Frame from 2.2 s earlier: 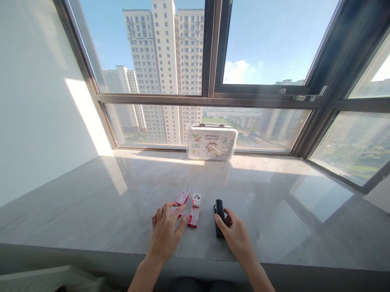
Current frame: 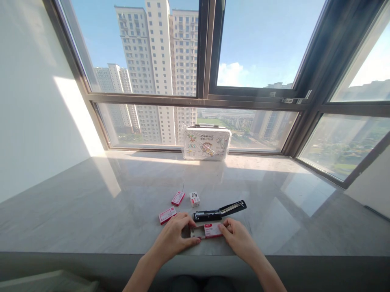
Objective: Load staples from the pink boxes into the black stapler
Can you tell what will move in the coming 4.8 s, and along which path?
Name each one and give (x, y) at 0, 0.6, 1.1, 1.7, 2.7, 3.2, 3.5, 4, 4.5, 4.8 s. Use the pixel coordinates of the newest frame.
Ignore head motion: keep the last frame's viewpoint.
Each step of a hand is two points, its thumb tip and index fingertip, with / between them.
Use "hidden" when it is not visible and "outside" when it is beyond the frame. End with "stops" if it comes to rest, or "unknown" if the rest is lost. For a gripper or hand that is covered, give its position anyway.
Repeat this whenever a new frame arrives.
black stapler: (218, 213) (218, 213) (218, 213) (218, 213) (205, 212) (206, 211) (205, 212) (220, 214) (205, 213) (180, 212)
pink staple box: (211, 230) (200, 231) (195, 231) (205, 231) (207, 232) (171, 223) (176, 220) (187, 217) hidden hidden
pink staple box: (178, 198) (178, 198) (178, 198) (178, 198) (178, 198) (178, 198) (178, 198) (183, 200) (188, 200) (166, 202)
small white staple box: (194, 199) (194, 199) (194, 199) (194, 199) (194, 199) (194, 199) (194, 199) (194, 199) (197, 202) (174, 203)
left hand: (200, 241)/(197, 228) (201, 241)/(200, 225) (199, 240)/(197, 229) (197, 223)/(196, 235) (209, 237)/(208, 229) (172, 227)/(170, 222) (179, 223)/(177, 204) (192, 216)/(188, 194) (197, 215)/(199, 203) (174, 216)/(177, 204)
right hand: (219, 224)/(222, 233) (201, 213)/(202, 214) (200, 232)/(200, 232) (215, 224)/(224, 239) (205, 214)/(206, 213) (206, 214)/(207, 211) (206, 214)/(207, 210) (217, 211)/(219, 214) (204, 210)/(202, 216) (180, 218)/(178, 213)

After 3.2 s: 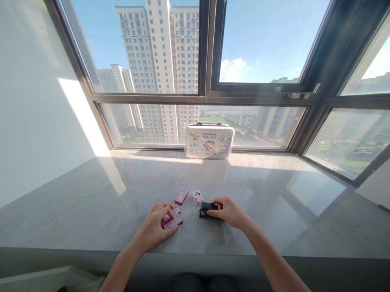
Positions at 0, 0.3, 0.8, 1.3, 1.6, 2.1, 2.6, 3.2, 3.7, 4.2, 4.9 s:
black stapler: (209, 210) (209, 211) (224, 213) (208, 212) (183, 211) (177, 210) (177, 210) (176, 209) (178, 209) (177, 209) (178, 203)
pink staple box: (174, 221) (179, 219) (190, 216) hidden hidden hidden hidden hidden (169, 218) stops
pink staple box: (171, 213) (174, 212) hidden hidden hidden hidden hidden hidden hidden hidden (157, 218)
pink staple box: (181, 197) (181, 197) (186, 198) (191, 199) (170, 201) (164, 200) (164, 199) (164, 199) (164, 198) (164, 198) (163, 201)
small white staple box: (197, 197) (197, 197) (197, 197) (200, 201) (177, 202) (171, 201) stops
left hand: (176, 226)/(173, 220) (182, 222)/(180, 203) (196, 215)/(191, 193) (201, 214)/(202, 202) (177, 215)/(180, 203) (170, 212)/(173, 201) (168, 210)/(172, 201) (167, 210)/(172, 200) (165, 210)/(172, 200) (165, 210)/(172, 201) (183, 219)/(186, 203)
right hand: (209, 213)/(210, 210) (209, 213)/(210, 209) (220, 210)/(223, 213) (207, 209)/(205, 215) (184, 217)/(181, 212) (176, 216)/(177, 209) (176, 215)/(178, 208) (176, 216)/(178, 209) (176, 215)/(178, 208) (176, 215)/(178, 208) (220, 209)/(220, 198)

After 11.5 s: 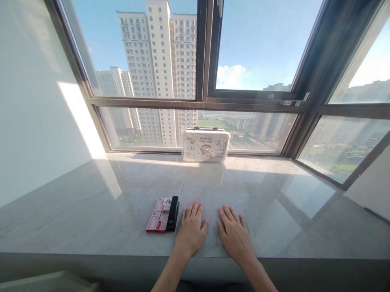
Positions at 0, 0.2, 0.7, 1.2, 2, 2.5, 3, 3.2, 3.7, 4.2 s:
black stapler: (173, 213) (173, 213) (173, 213) (173, 213) (173, 213) (173, 213) (173, 213) (173, 212) (208, 211) (218, 206)

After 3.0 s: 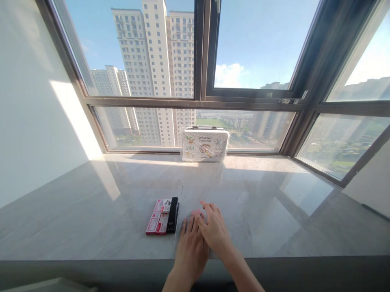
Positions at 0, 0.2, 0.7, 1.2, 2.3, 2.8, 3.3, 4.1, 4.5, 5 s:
black stapler: (173, 215) (173, 213) (208, 212) (219, 207) (218, 207) stops
pink staple box: (162, 224) (162, 224) (162, 224) (162, 224) (208, 233) (210, 230) (215, 229) (217, 231) (219, 233) (215, 229)
left hand: (207, 236)/(209, 217) (204, 263)/(208, 244) (208, 237)/(209, 218) (204, 230)/(202, 211) (205, 242)/(209, 230) (204, 236)/(205, 217) (204, 236)/(204, 216) (209, 229)/(209, 226) (204, 224)/(205, 223) (199, 215)/(197, 209)
right hand: (199, 214)/(201, 202) (170, 213)/(178, 195) (206, 213)/(205, 204) (240, 196)/(230, 196) (215, 225)/(217, 234) (219, 226)/(216, 225) (225, 225)/(224, 225) (215, 237)/(213, 225) (213, 236)/(213, 230) (205, 208)/(205, 206)

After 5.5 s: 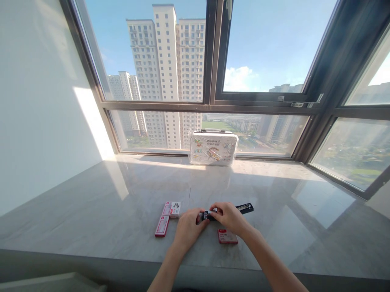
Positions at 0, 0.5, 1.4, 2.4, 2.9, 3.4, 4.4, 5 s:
black stapler: (224, 213) (224, 214) (213, 214) (227, 232) stops
pink staple box: (227, 237) (227, 237) (227, 237) (221, 244) (225, 254) stops
pink staple box: (162, 226) (162, 226) (162, 226) (162, 226) (163, 227) (199, 242) (222, 247) (222, 247)
pink staple box: (167, 209) (167, 209) (167, 209) (167, 209) (167, 209) (167, 209) (175, 238) (218, 235)
left hand: (208, 220)/(206, 215) (208, 220)/(205, 214) (208, 223)/(206, 218) (218, 259)/(220, 232) (165, 232)/(173, 218) (200, 253)/(200, 235) (174, 247)/(173, 241) (226, 257)/(221, 223)
right hand: (212, 213)/(211, 212) (216, 218)/(216, 216) (213, 215)/(216, 212) (229, 230)/(221, 228) (234, 225)/(230, 222) (227, 232)/(226, 225) stops

